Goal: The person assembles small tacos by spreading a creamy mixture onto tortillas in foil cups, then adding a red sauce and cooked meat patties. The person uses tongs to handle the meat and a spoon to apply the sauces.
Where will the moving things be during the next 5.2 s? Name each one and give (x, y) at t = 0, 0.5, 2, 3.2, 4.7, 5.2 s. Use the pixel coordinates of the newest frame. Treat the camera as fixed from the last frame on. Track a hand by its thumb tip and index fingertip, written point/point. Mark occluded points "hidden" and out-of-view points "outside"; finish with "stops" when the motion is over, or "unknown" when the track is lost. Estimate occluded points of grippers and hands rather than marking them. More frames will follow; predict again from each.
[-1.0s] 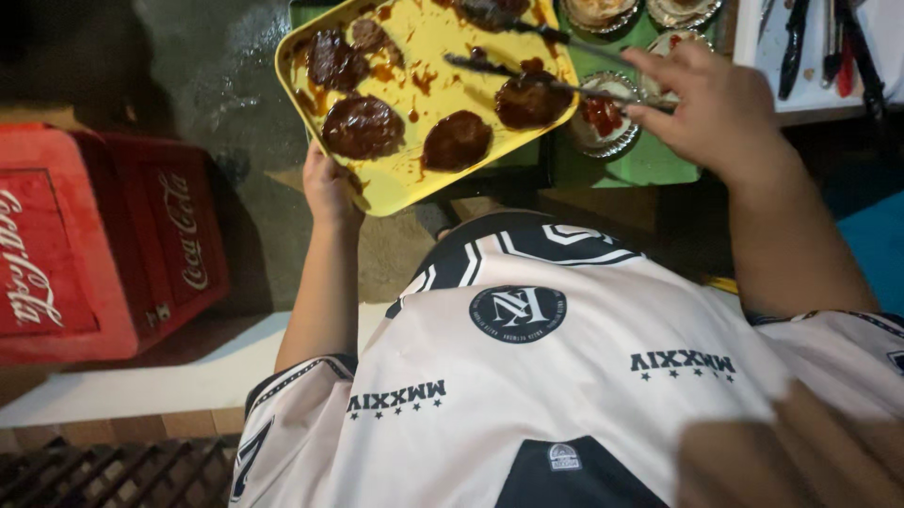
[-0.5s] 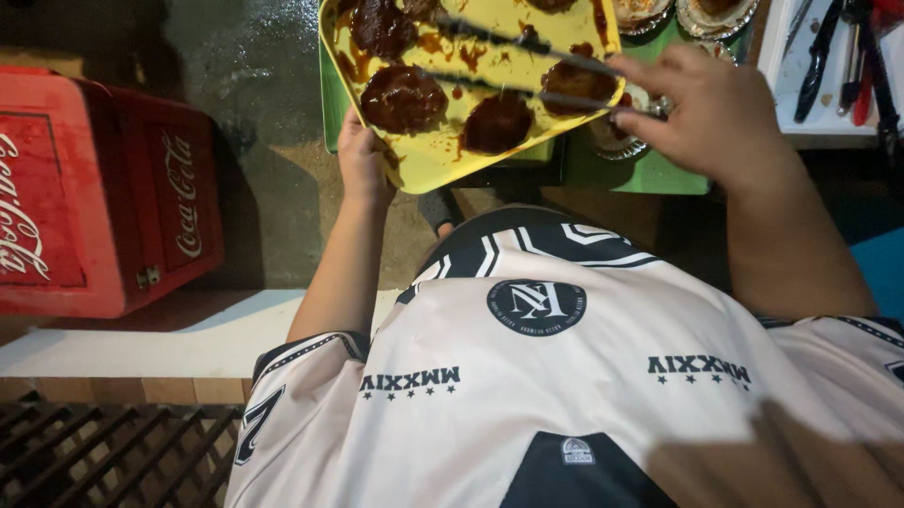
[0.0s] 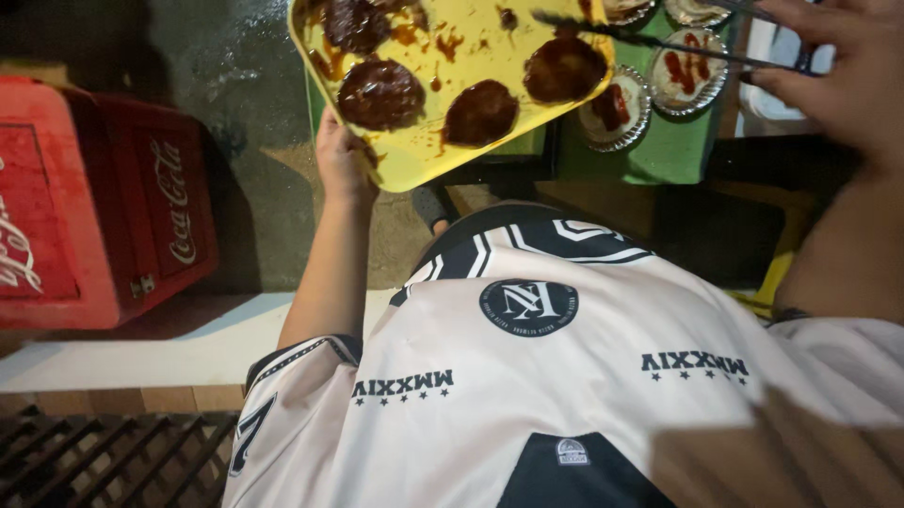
yellow plastic tray: (445, 63) (445, 69) (442, 61) (462, 62) (436, 63) (386, 66)
black-tipped metal tongs: (692, 31) (680, 43) (711, 3) (601, 60) (600, 93) (728, 37)
sauce-covered meat patty: (565, 69) (566, 41) outside (505, 12) (519, 57) hidden
left hand: (358, 131)/(355, 95) (349, 140)/(350, 95) (346, 131)/(348, 90) (369, 129)/(364, 92) (336, 127)/(336, 98) (310, 159)/(307, 119)
right hand: (754, 82)/(764, 18) (742, 83)/(748, 28) (798, 50)/(797, 12) (680, 97)/(678, 57) (664, 148)/(659, 115) (733, 71)/(748, 39)

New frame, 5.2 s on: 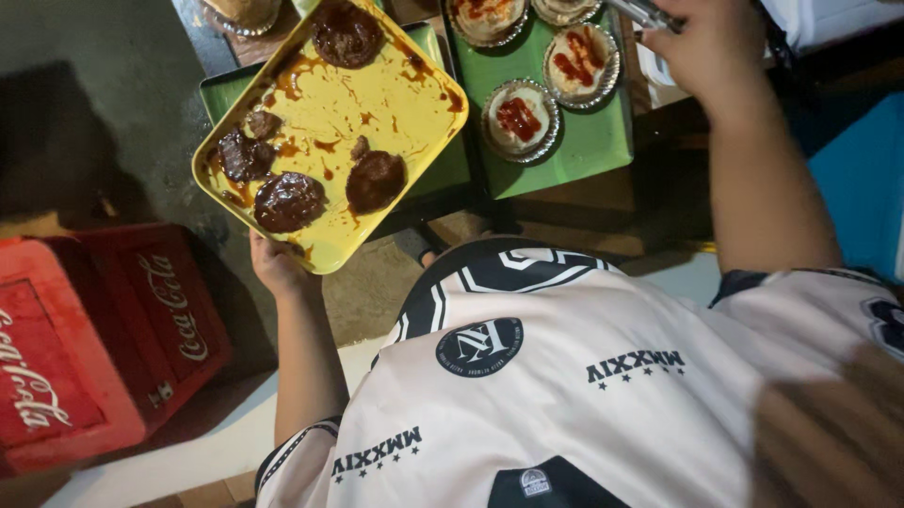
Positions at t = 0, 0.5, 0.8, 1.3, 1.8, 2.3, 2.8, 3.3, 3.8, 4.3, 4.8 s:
yellow plastic tray: (331, 130) (314, 139) (310, 136) (297, 129) (303, 131) (334, 131) (373, 118) (392, 111) (398, 112) (388, 116) (321, 111)
black-tipped metal tongs: (636, 10) (592, 16) (576, 20) (594, 41) (613, 49) (594, 51) (507, 153) (506, 133) (508, 105) (526, 109) (615, 126)
sauce-covered meat patty: (376, 181) (376, 181) (376, 181) (376, 181) (376, 181) (376, 181) (376, 181) (303, 168) (339, 121) (373, 123) (522, 106)
left hand: (285, 235)/(271, 199) (277, 252)/(258, 216) (265, 246)/(249, 209) (244, 241)/(229, 199) (245, 237)/(232, 192) (263, 228)/(252, 190) (287, 192)/(281, 159) (294, 189)/(295, 150) (298, 180)/(298, 142) (289, 180)/(289, 152) (243, 197)/(237, 157)
right hand: (651, 39)/(655, 6) (631, 53)/(634, 20) (618, 61)/(620, 27) (621, 83)/(635, 45) (630, 92)/(644, 60) (607, 89)/(619, 56) (582, 178)/(559, 127) (581, 157)/(564, 113) (581, 142)/(572, 110) (591, 153)/(585, 122) (659, 182)/(669, 157)

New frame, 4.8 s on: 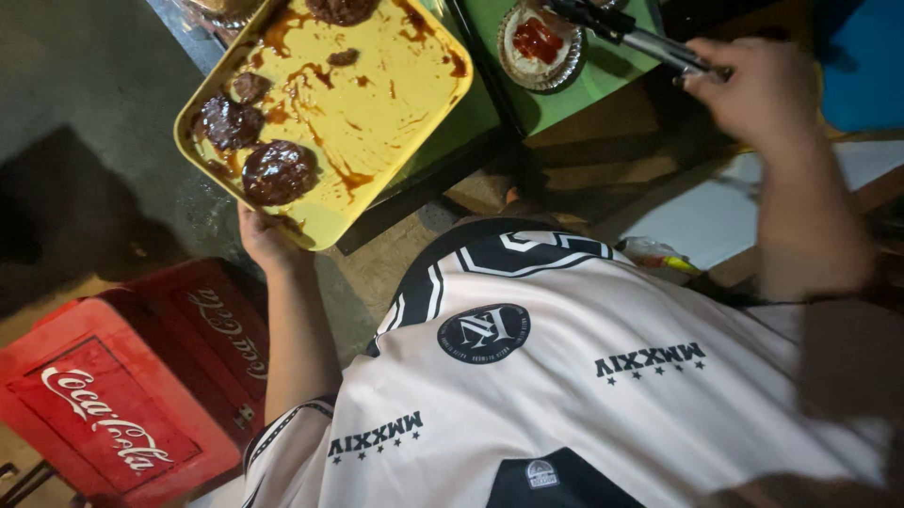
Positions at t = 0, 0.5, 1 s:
yellow plastic tray: (325, 104) (331, 101) (349, 106)
black-tipped metal tongs: (633, 35) (606, 72) (600, 81)
sauce-covered meat patty: (562, 7) (547, 29) (547, 33)
left hand: (273, 210)/(257, 172) (281, 208)/(262, 166) (298, 210)/(279, 169)
right hand: (694, 83)/(700, 52) (652, 119)/(660, 91) (644, 130)/(656, 93)

